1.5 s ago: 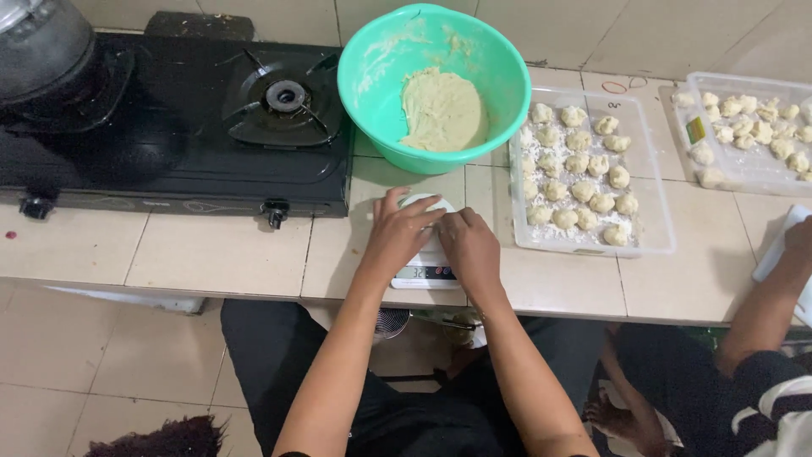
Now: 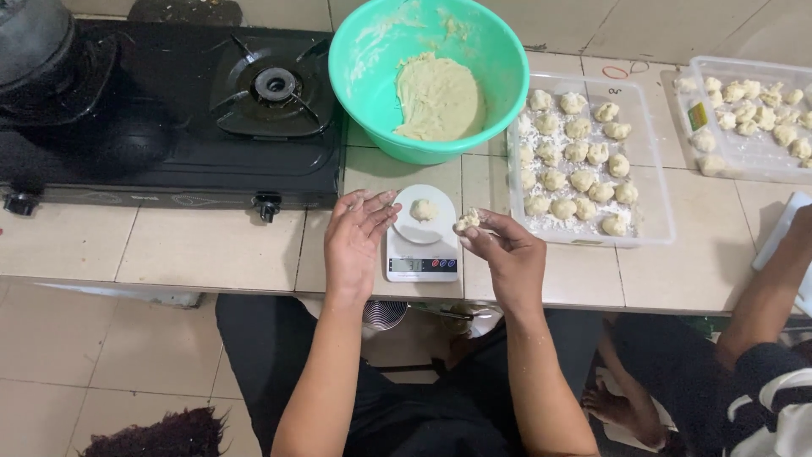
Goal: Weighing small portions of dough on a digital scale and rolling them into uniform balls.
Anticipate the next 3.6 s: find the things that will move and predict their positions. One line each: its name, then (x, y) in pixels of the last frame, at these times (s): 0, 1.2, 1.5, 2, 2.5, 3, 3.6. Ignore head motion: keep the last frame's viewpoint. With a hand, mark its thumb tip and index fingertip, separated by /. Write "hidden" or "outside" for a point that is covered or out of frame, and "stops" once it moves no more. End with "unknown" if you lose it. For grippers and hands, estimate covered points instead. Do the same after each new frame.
small dough scrap: (468, 221) hidden hidden hidden hidden (609, 61) hidden
left hand: (358, 204)/(367, 194) (378, 214)/(404, 207) (349, 216)/(359, 216) (298, 256)/(319, 222) (267, 245)/(276, 210) (323, 230)/(332, 228) (335, 233)/(341, 230)
right hand: (467, 233)/(476, 215) (429, 251)/(431, 246) (337, 351)/(352, 276) (386, 304)/(376, 256) (346, 315)/(338, 297) (585, 64)/(600, 62) (438, 214)/(425, 186)

